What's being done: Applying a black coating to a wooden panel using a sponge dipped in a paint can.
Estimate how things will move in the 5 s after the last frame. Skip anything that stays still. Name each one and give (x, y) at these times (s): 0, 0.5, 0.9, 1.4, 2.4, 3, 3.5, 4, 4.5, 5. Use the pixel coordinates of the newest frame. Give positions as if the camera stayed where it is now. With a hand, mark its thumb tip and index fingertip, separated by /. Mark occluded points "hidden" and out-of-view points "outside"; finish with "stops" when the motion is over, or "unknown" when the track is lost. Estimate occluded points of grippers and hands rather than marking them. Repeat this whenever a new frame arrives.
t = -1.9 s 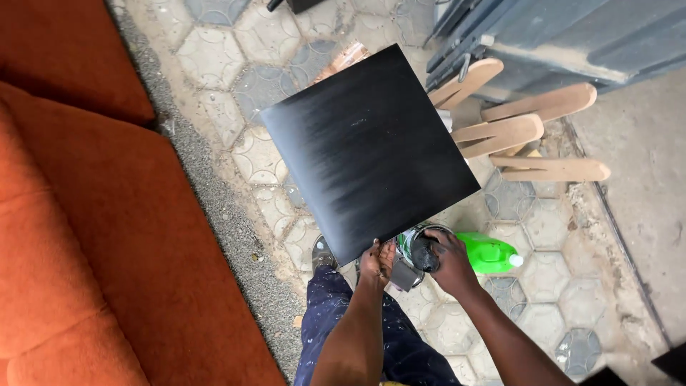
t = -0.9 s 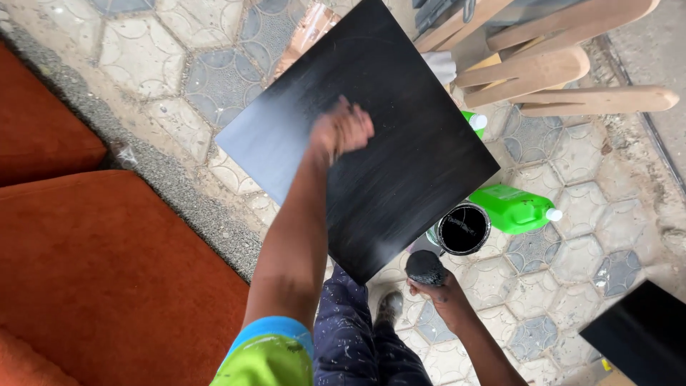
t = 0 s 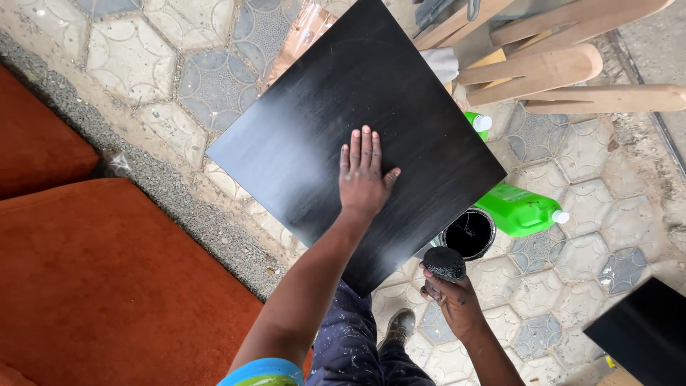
black-stained sponge: (444, 264) (457, 276) (487, 305) (480, 379) (432, 280) (409, 270) (409, 301) (298, 257) (280, 238) (255, 230)
grey sandpaper sheet: (429, 249) (429, 249) (429, 249) (429, 249) (434, 247) (428, 279) (473, 284) (337, 189) (386, 104) (299, 148)
left hand: (398, 165)/(373, 132) (380, 155)/(358, 130) (408, 236)/(401, 243) outside/(495, 383) (440, 293)/(435, 284) (420, 275)/(414, 267) (417, 298)/(418, 291) (316, 248)/(300, 234) (293, 228)/(281, 218) (266, 217)/(262, 208)
right hand: (427, 272)/(428, 262) (440, 286)/(436, 278) (470, 311)/(461, 306) (454, 382)/(445, 378) (422, 246)/(426, 241) (435, 271)/(433, 270) (471, 291)/(477, 276) (327, 209)/(328, 167) (358, 124)/(373, 96) (291, 173)/(282, 135)

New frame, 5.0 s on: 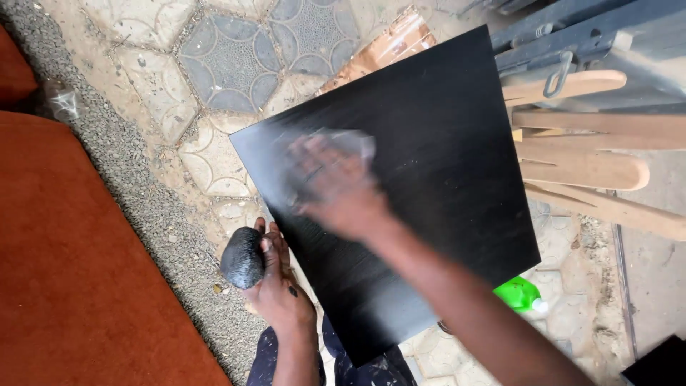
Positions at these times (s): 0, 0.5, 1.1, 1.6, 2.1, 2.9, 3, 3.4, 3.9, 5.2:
black-stained sponge: (243, 257) (231, 268) (237, 272) (274, 294) (240, 332) (245, 325) (264, 322) (250, 358) outside (392, 344)
grey sandpaper sheet: (330, 163) (410, 100) (427, 139) (325, 159) (317, 175) (514, 210) (417, 283) (521, 238) (356, 383) (394, 286)
left hand: (267, 244)/(259, 227) (251, 256)/(254, 239) (259, 256)/(254, 242) (288, 276)/(284, 254) (257, 303)/(249, 290) (270, 314)/(269, 297) (288, 316)/(285, 301) (276, 345)/(283, 325) outside (396, 373)/(383, 354)
right hand: (308, 190)/(312, 139) (374, 126)/(381, 97) (394, 168)/(418, 138) (319, 176)/(320, 141) (302, 196)/(298, 160) (502, 230)/(530, 214) (403, 302)/(420, 273) (495, 246)/(518, 233) (360, 377)/(352, 376) (400, 354)/(403, 347)

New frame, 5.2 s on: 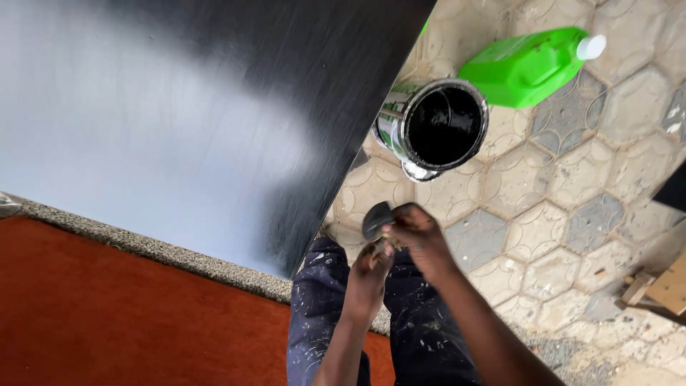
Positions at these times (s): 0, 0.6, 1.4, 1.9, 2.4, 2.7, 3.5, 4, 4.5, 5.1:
black-stained sponge: (377, 222) (361, 202) (402, 197) (475, 190) (433, 118) (428, 113) (437, 134) (440, 140) (452, 146) (433, 156)
left hand: (390, 250)/(383, 236) (365, 208)/(372, 217) (405, 209)/(409, 223) (442, 216)/(441, 212) (407, 185)/(404, 167) (406, 184)/(405, 164) (402, 184)/(403, 164) (401, 188)/(405, 168) (405, 191)/(409, 170) (407, 191)/(409, 169)
right hand: (388, 227)/(392, 217) (362, 172)/(375, 168) (436, 189)/(432, 198) (475, 196)/(475, 181) (435, 113)/(437, 104) (428, 110)/(432, 113) (440, 134)/(434, 124) (443, 133)/(435, 128) (453, 137)/(442, 129) (433, 148)/(428, 143)

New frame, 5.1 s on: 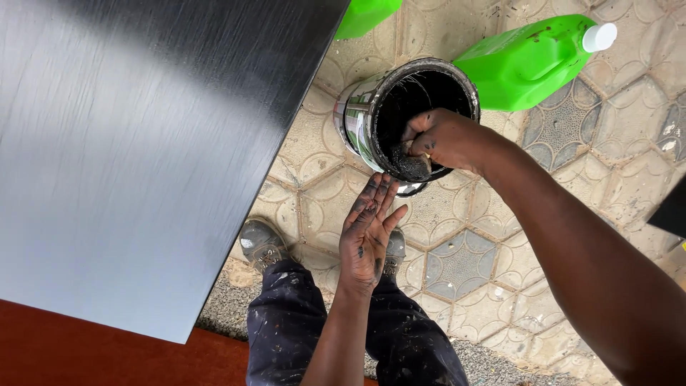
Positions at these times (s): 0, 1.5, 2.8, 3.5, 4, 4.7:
black-stained sponge: (412, 162) (425, 153) (225, 72) outside (137, 334) (122, 313)
left hand: (373, 205)/(378, 176) (370, 205)/(377, 174) (32, 19)/outside outside outside outside
right hand: (411, 151)/(405, 146) (400, 137)/(406, 140) (217, 106)/(229, 80) outside (181, 342)/(169, 360) (147, 318)/(144, 334)

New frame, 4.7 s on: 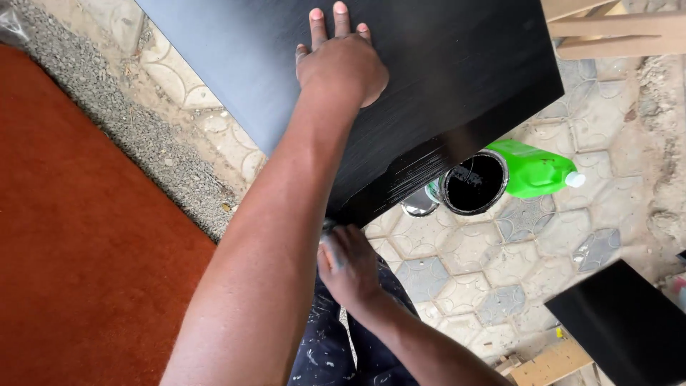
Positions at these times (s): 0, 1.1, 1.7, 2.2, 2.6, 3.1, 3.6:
black-stained sponge: (328, 227) (591, 49) (522, 81) (489, 161) (465, 219) (457, 177) (453, 176)
left hand: (350, 72)/(359, 26) (347, 79)/(355, 32) (343, 76)/(352, 32) (343, 82)/(354, 31) (383, 89)/(372, 81) (440, 283)/(436, 280) (432, 261)/(424, 254)
right hand: (340, 235)/(338, 242) (579, 54)/(583, 42) (510, 88)/(537, 77) (281, 242)/(295, 244) (469, 220)/(474, 212) (455, 176)/(457, 173) (451, 175)/(452, 174)

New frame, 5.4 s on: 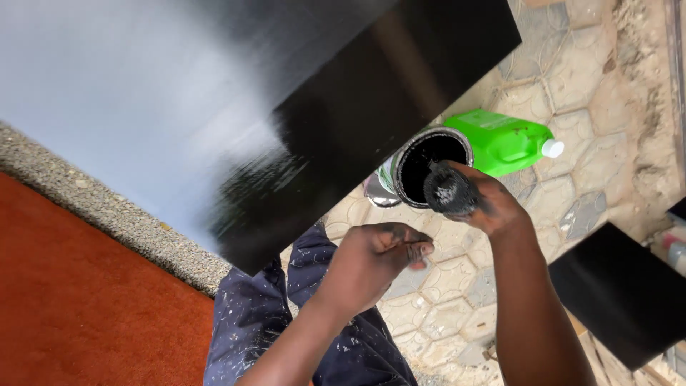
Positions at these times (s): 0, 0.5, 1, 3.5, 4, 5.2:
black-stained sponge: (450, 191) (327, 107) (271, 92) (131, 169) outside (206, 213)
right hand: (458, 179)/(435, 173) (339, 101)/(340, 70) (263, 94)/(287, 70) (147, 156)/(155, 141) outside (201, 214)/(228, 182)

